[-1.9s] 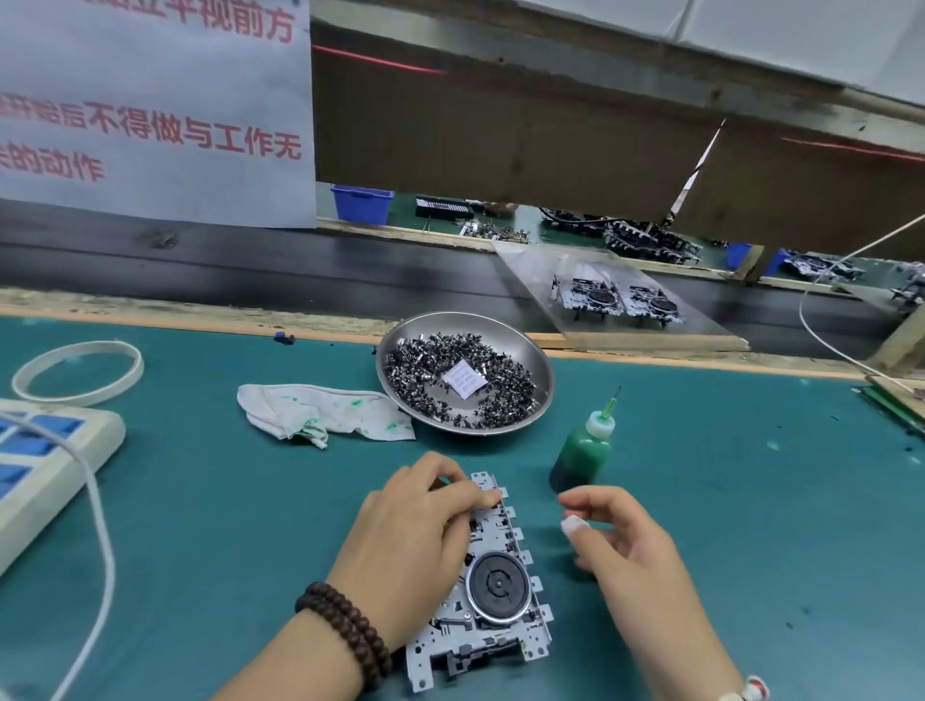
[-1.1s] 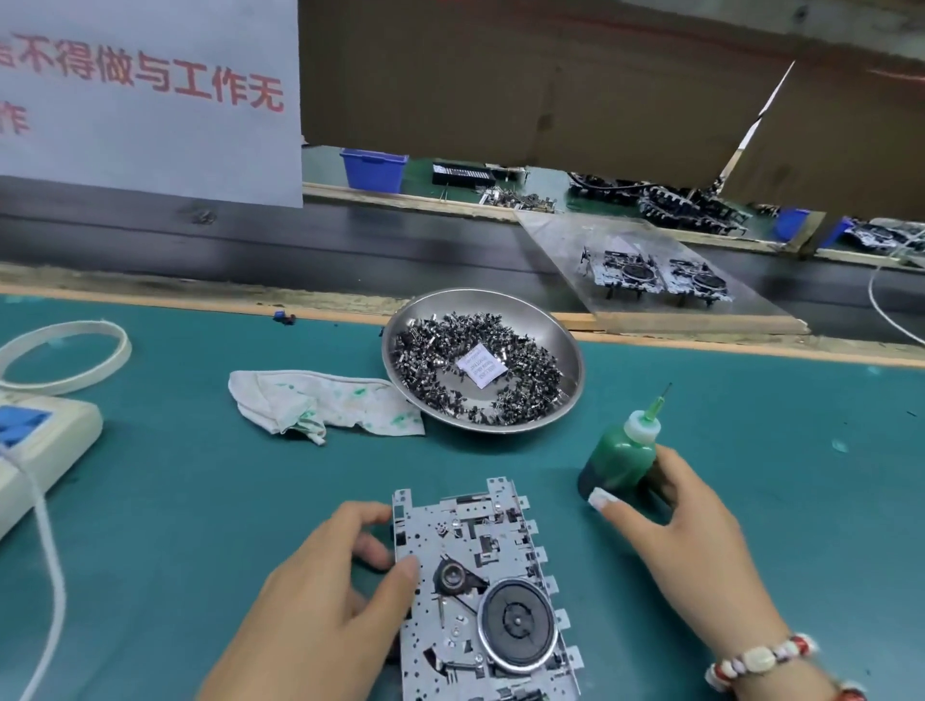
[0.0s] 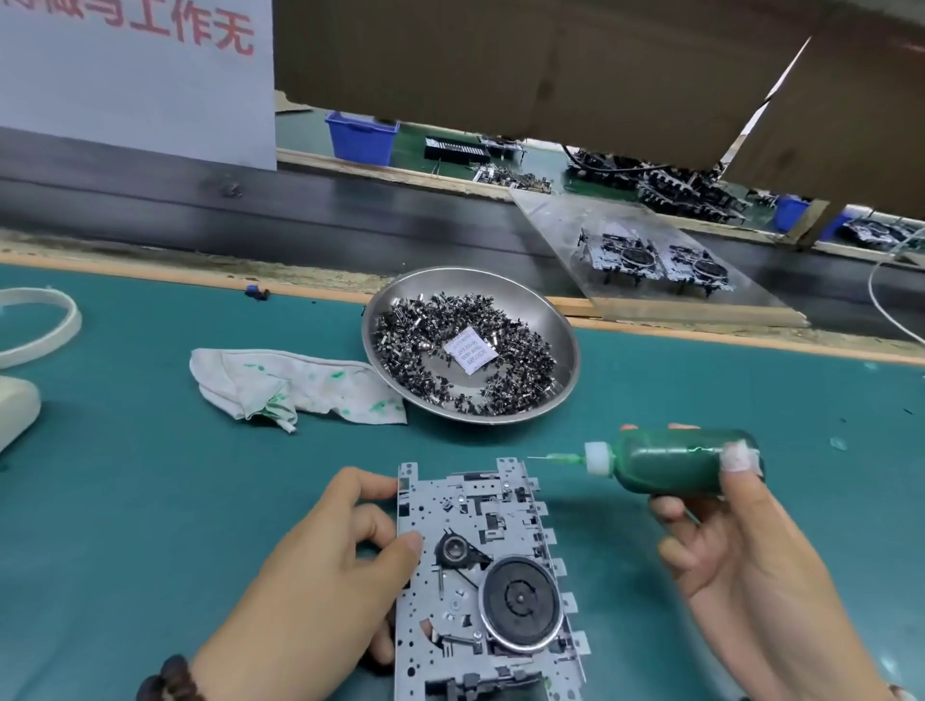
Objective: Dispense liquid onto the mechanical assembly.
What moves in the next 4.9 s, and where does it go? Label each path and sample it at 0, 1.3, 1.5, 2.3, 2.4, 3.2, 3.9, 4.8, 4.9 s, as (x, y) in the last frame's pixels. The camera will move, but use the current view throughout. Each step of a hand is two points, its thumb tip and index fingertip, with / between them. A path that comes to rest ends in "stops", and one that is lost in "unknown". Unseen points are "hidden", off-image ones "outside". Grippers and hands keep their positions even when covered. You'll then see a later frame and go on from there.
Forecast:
green liquid squeeze bottle: (672, 461) (688, 483) (689, 483) (678, 486) (679, 486) (682, 485) stops
metal cassette mechanism with black flywheel: (484, 585) (503, 599) stops
left hand: (414, 516)/(407, 486) (434, 529)/(417, 493) (434, 529)/(420, 497) (436, 529)/(425, 497) (435, 531)/(424, 499) (440, 535)/(424, 494) (436, 528)/(422, 496) stops
right hand: (723, 454)/(668, 433) (716, 487)/(682, 476) (658, 467)/(685, 482) (692, 483)/(673, 475) (693, 481)/(670, 472) (692, 478)/(671, 474) (695, 481)/(674, 475) stops

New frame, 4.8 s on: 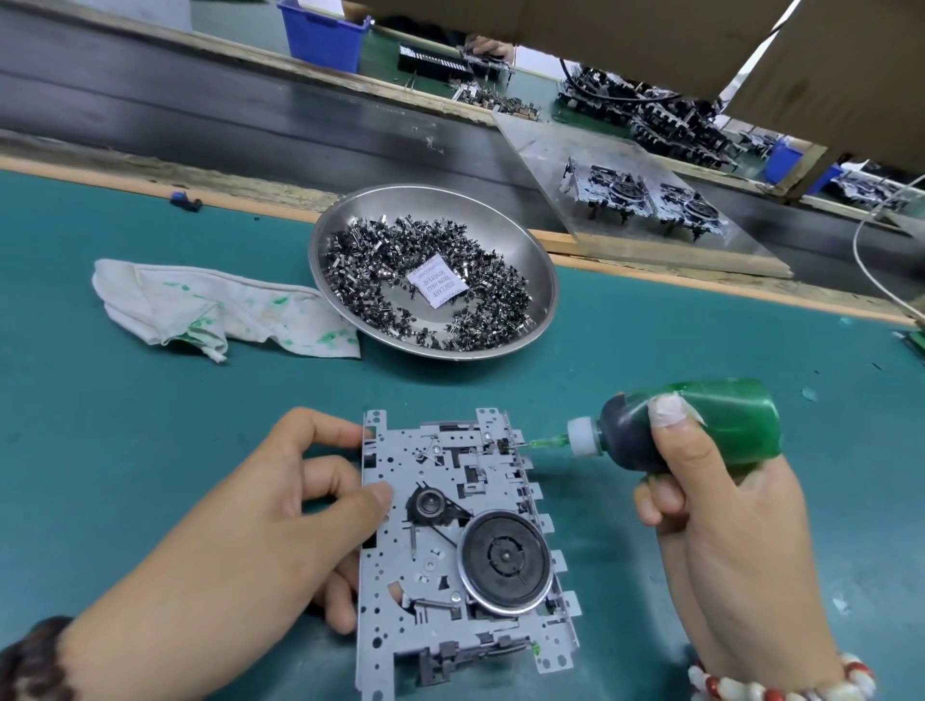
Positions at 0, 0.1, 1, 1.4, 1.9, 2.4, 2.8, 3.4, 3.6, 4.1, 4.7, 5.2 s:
green liquid squeeze bottle: (681, 426) (681, 427) (701, 426) (610, 434) (601, 438) (576, 454) (568, 466) (569, 467) (568, 467) (577, 470) (610, 452) (656, 430)
metal cassette mechanism with black flywheel: (462, 546) (463, 546) (460, 543) (459, 530) (456, 528) (459, 524) (458, 524) (458, 525) (458, 525) (459, 526) (462, 528) (454, 503)
left hand: (385, 471)/(374, 436) (385, 471)/(374, 436) (390, 467)/(376, 431) (401, 466)/(393, 413) (403, 467)/(395, 413) (403, 468)/(397, 407) (404, 469)/(398, 408) (403, 467)/(396, 407) (405, 467)/(398, 408) (405, 465)/(398, 410) (399, 468)/(393, 413) (385, 480)/(393, 414)
right hand: (696, 417)/(664, 413) (694, 419)/(666, 412) (703, 407)/(689, 421) (679, 435)/(597, 394) (575, 442)/(573, 435) (591, 481)/(550, 421) (592, 493)/(551, 425) (573, 484)/(544, 424) (572, 492)/(547, 423) (577, 486)/(547, 432) (557, 510)/(583, 425) (609, 502)/(584, 386)

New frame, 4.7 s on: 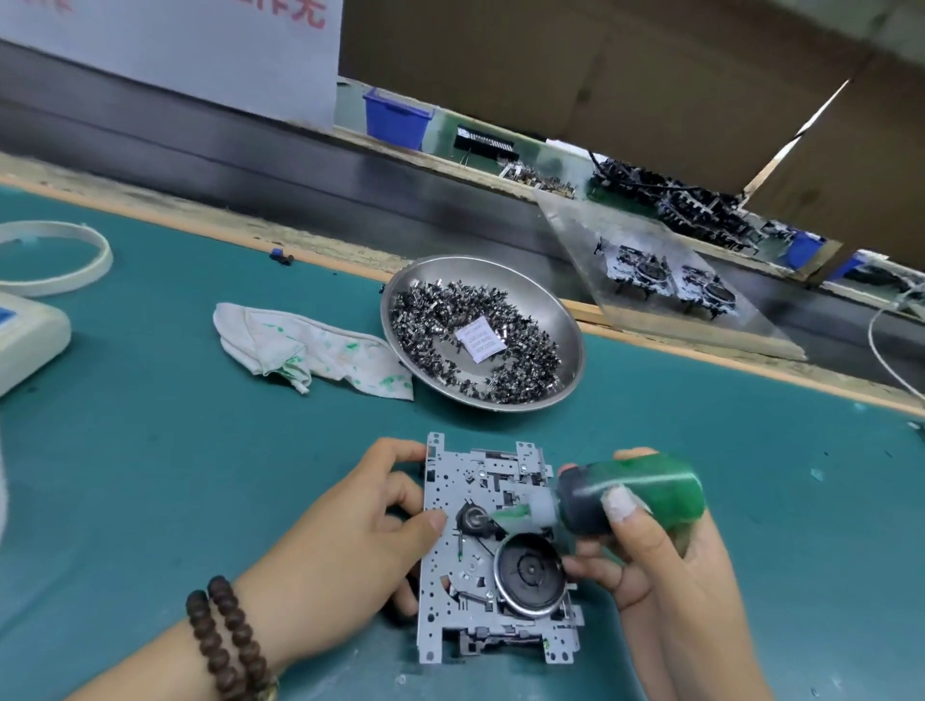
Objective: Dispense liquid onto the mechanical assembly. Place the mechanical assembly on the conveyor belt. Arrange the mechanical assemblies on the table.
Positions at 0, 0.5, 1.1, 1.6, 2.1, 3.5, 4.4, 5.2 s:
green liquid squeeze bottle: (623, 496) (661, 484) (611, 491) (621, 489) (621, 489) (621, 489) (570, 478) (601, 432)
metal cassette mechanism with black flywheel: (496, 552) (490, 531) (466, 490) (665, 307) (669, 309) (758, 237) hidden hidden
left hand: (443, 497)/(442, 449) (430, 506)/(441, 450) (403, 445)/(421, 393) (604, 269)/(622, 222) (636, 289)/(625, 287) (677, 381)/(676, 409) (599, 527)/(587, 433) unknown
right hand: (579, 539)/(602, 475) (621, 540)/(605, 443) (554, 511)/(597, 459) (842, 368)/(792, 344) (701, 327)/(693, 333) (853, 268)/(758, 218) (878, 260)/(762, 198) unknown

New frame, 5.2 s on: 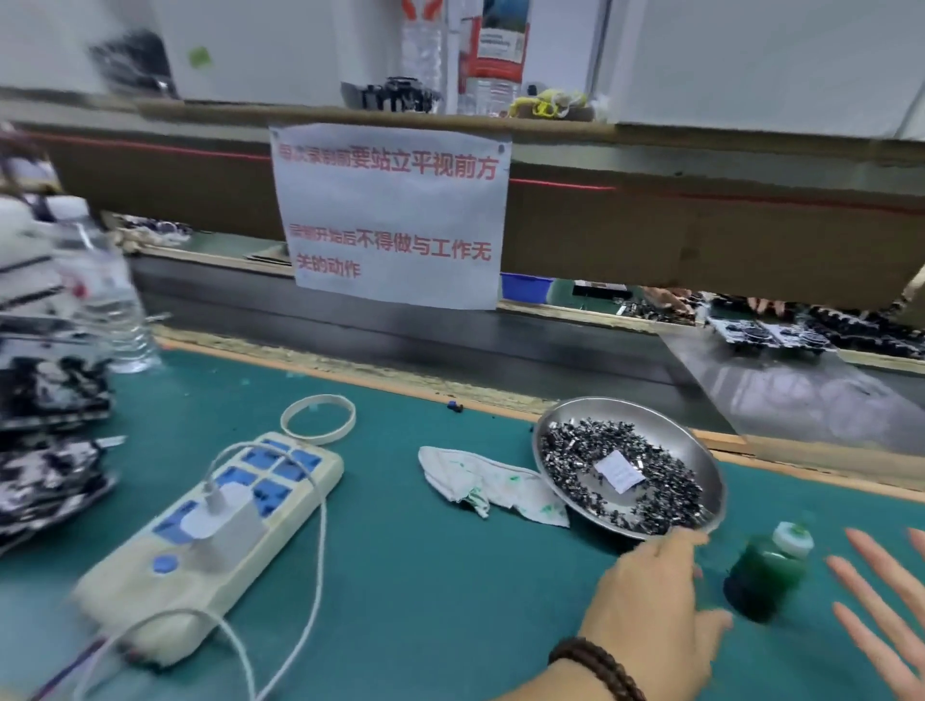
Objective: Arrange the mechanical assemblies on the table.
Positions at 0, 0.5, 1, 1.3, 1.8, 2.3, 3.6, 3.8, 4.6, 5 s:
metal cassette mechanism with black flywheel: (43, 470) (43, 470) (43, 470) hidden hidden hidden (73, 327) (97, 341) (450, 673) outside
metal cassette mechanism with black flywheel: hidden hidden hidden hidden hidden (112, 435) (112, 435) (141, 426) (407, 472) (421, 577)

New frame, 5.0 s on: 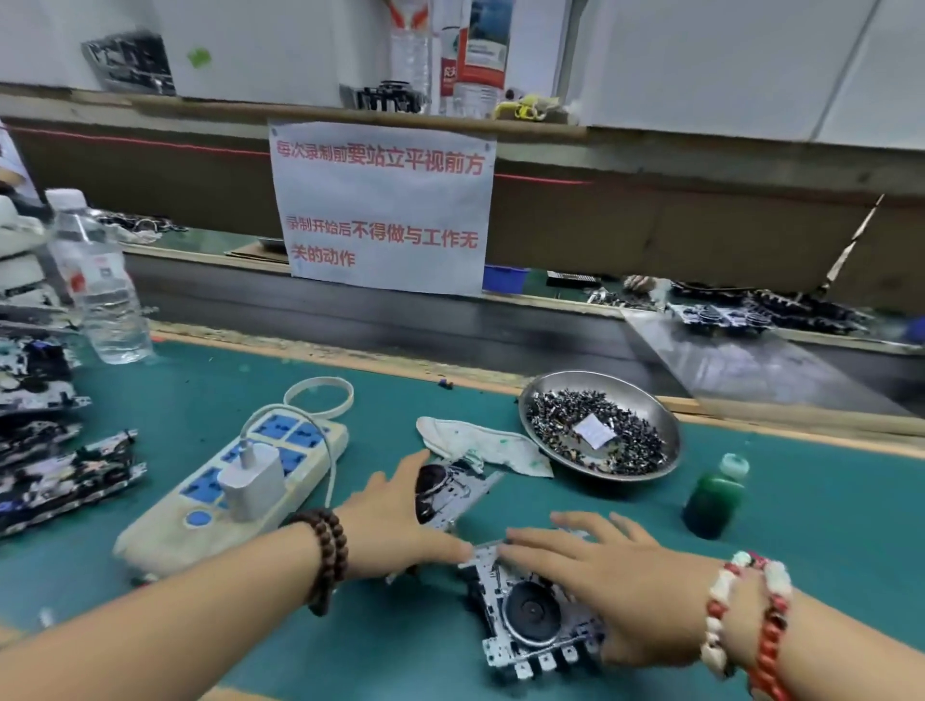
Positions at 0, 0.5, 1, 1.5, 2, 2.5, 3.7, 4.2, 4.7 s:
metal cassette mechanism with black flywheel: (538, 608) (565, 586) (549, 567) (537, 555) (504, 578) (479, 556) hidden hidden hidden
metal cassette mechanism with black flywheel: (442, 506) (411, 548) (425, 571) (415, 541) (396, 565) (403, 533) stops
metal cassette mechanism with black flywheel: (62, 486) (62, 486) (62, 486) (62, 486) (62, 486) (62, 486) (87, 410) (252, 380) (429, 349)
left hand: (480, 549)/(436, 440) (367, 599)/(462, 466) (358, 559)/(475, 552) (460, 528)/(463, 481) (450, 568)/(474, 505) (453, 547)/(485, 453) (154, 417)/(123, 337) unknown
right hand: (592, 627)/(490, 532) (630, 558)/(629, 530) (592, 539)/(596, 530) (557, 503)/(535, 488) (536, 525)/(523, 513) (527, 498)/(511, 481) (406, 421)/(384, 387) (309, 406)/(342, 209) (404, 338)/(454, 282)

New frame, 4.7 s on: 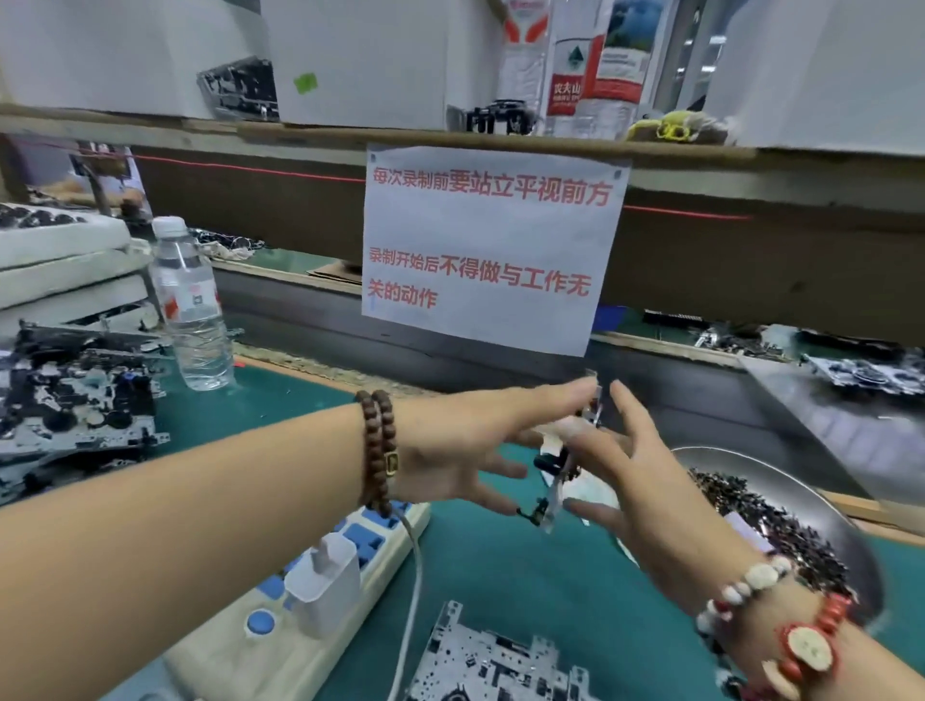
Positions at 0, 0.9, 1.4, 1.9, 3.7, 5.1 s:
metal cassette mechanism with black flywheel: (568, 452) (528, 541) (516, 557) (502, 532) stops
left hand: (588, 394)/(591, 402) (512, 471)/(525, 478) (507, 439)/(514, 443) unknown
right hand: (541, 442)/(585, 346) (555, 536)/(564, 552) (540, 570)/(570, 594) unknown

